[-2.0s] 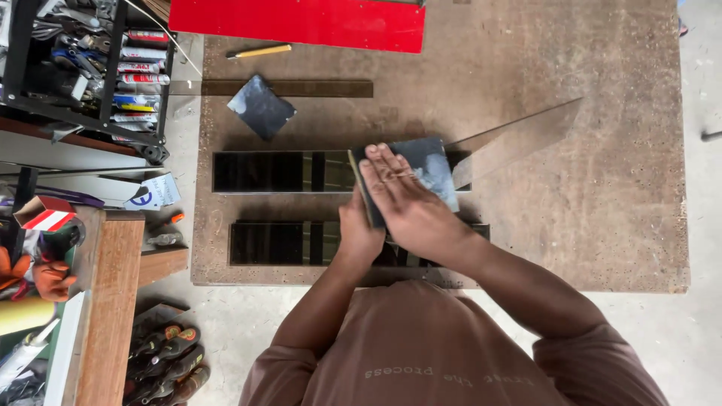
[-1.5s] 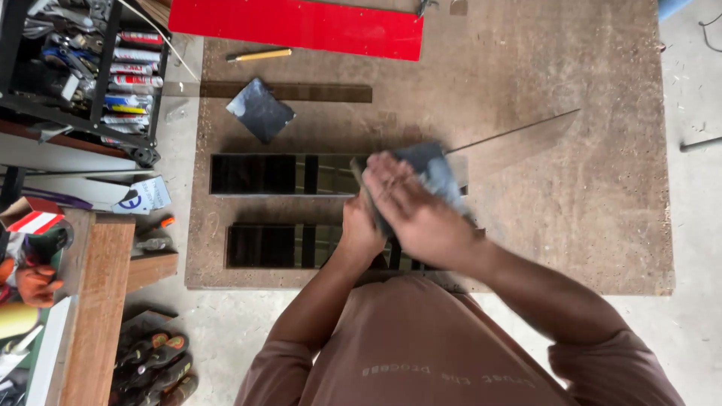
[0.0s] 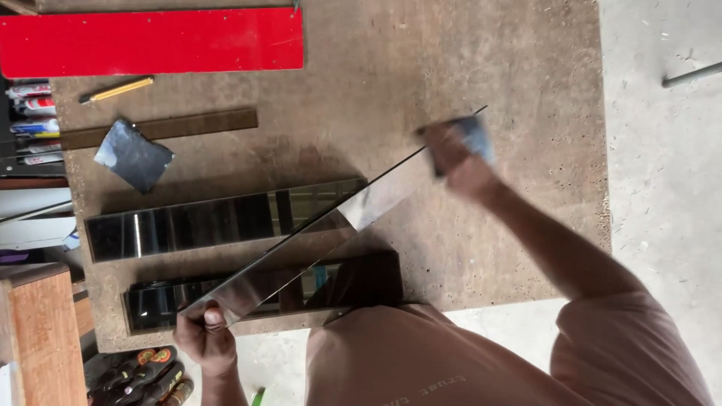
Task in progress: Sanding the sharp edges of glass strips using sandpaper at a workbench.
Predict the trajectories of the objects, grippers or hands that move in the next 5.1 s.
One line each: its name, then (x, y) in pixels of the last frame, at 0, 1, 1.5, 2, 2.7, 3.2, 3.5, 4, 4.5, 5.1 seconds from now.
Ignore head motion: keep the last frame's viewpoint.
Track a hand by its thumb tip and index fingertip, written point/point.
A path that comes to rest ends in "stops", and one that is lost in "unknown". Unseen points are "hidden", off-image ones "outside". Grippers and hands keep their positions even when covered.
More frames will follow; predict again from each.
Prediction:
long tinted glass strip: (344, 220) (341, 222) (373, 235) (341, 250) (274, 312) (264, 323) (273, 318) (268, 295) (261, 293) (290, 247)
blue-grey sandpaper pad: (460, 143) (389, 198) (542, 136) (403, 246) (334, 319) (285, 355) (259, 378) (318, 310) (262, 282) (325, 243)
left hand: (213, 312)/(215, 311) (207, 307)/(206, 299) (234, 339)/(235, 323) (234, 341)/(236, 321) (228, 342)/(206, 292) (213, 331)/(200, 302) (222, 323)/(202, 294) (211, 343)/(223, 302) (200, 328)/(211, 306) (200, 268)/(213, 265)
right hand: (457, 146)/(442, 136) (408, 174)/(385, 152) (547, 153)/(532, 114) (411, 256)/(380, 227) (342, 344)/(288, 307) (288, 376)/(235, 343) (273, 381)/(221, 350) (330, 331)/(269, 297) (258, 294)/(202, 296) (348, 261)/(290, 227)

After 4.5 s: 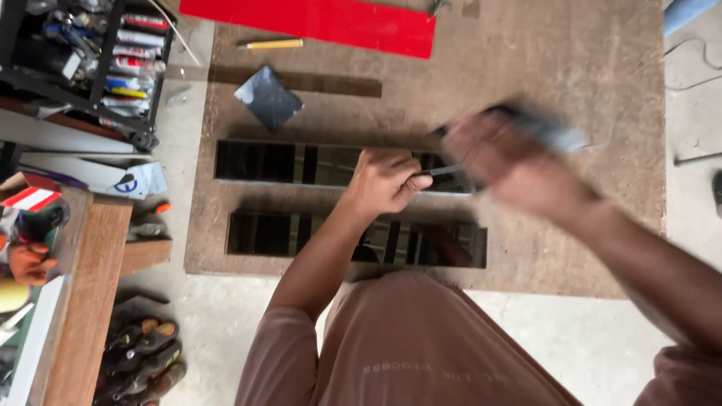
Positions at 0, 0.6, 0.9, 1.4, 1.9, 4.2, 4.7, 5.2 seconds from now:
long tinted glass strip: (491, 161) (501, 142) (499, 143) (512, 139) (502, 141) (476, 158) (462, 165) (459, 161)
blue-grey sandpaper pad: (519, 138) (532, 145) (493, 159) (491, 166) (490, 167) (618, 183) (576, 174) (611, 161)
left hand: (426, 185)/(409, 186) (414, 149)/(413, 155) (388, 149)/(394, 147) (341, 135)/(408, 145) (359, 148)/(381, 154) (393, 146)/(386, 133) (369, 152)/(367, 144) (338, 139)/(359, 142)
right hand: (485, 163)/(453, 149) (526, 174)/(514, 121) (490, 188)/(477, 138) (473, 195)/(458, 150) (475, 196)/(459, 151) (593, 188)/(596, 175) (563, 176)/(563, 158) (590, 181)/(595, 155)

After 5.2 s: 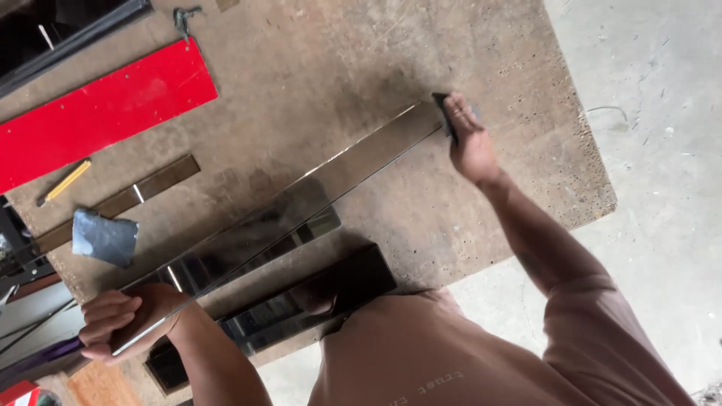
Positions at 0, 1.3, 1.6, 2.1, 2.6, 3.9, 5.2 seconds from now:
long tinted glass strip: (288, 214) (277, 197) (274, 201) (303, 175) (305, 194) (273, 218) (294, 206)
blue-grey sandpaper pad: (453, 116) (464, 159) (464, 159) (464, 159) (464, 159) (221, 284) (418, 40)
left hand: (86, 352)/(124, 323) (103, 307)/(140, 299) (133, 304)/(157, 296) (111, 397)/(142, 298) (206, 313)/(235, 286) (223, 306)/(237, 296) (201, 327)/(213, 308)
right hand: (457, 133)/(444, 104) (314, 241)/(277, 201) (297, 206)/(262, 206) (320, 167)/(312, 176) (380, 131)/(358, 101) (238, 310)/(180, 306) (420, 83)/(402, 76)

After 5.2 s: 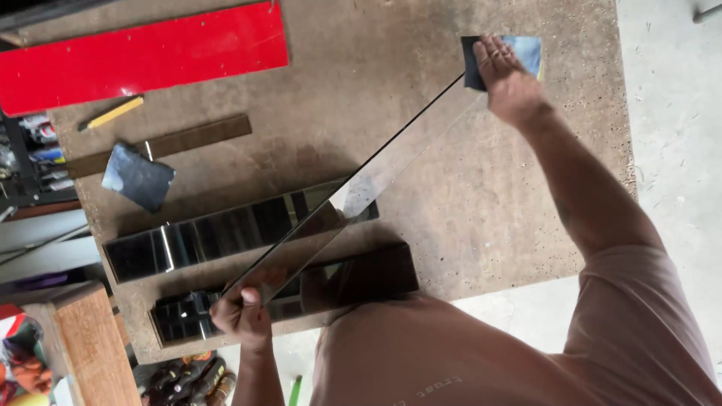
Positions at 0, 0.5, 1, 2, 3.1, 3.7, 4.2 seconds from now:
long tinted glass strip: (361, 192) (362, 178) (362, 172) (377, 191) (389, 182) (385, 198) (336, 269)
blue-grey sandpaper pad: (502, 62) (456, 99) (496, 61) (540, 51) (540, 58) (466, 164) (405, 262)
left hand: (252, 290)/(262, 275) (230, 284)/(238, 298) (218, 276)/(226, 292) (253, 300)/(257, 274) (266, 305)/(270, 284) (280, 314)/(280, 287) (274, 329)/(255, 283)
right hand: (490, 103)/(476, 92) (475, 103)/(473, 104) (493, 89)/(479, 57) (542, 59)/(538, 32) (544, 105)/(523, 88) (449, 198)/(415, 172) (423, 281)/(370, 249)

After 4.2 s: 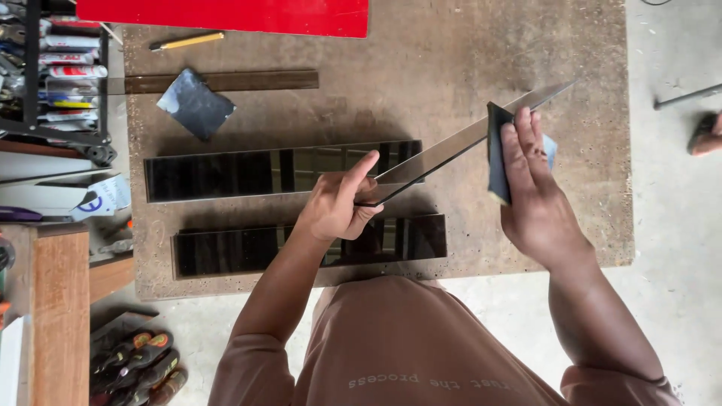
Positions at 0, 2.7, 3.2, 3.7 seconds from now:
long tinted glass strip: (463, 143) (473, 122) (493, 105) (521, 111)
blue-grey sandpaper pad: (513, 153) (501, 116) (430, 145) (448, 155)
left hand: (380, 203)/(377, 155) (414, 144)/(392, 153) (415, 130)/(398, 144) (420, 158)/(398, 164)
right hand: (509, 188)/(487, 137) (497, 144)/(456, 110) (439, 172)/(408, 123) (453, 164)/(433, 132)

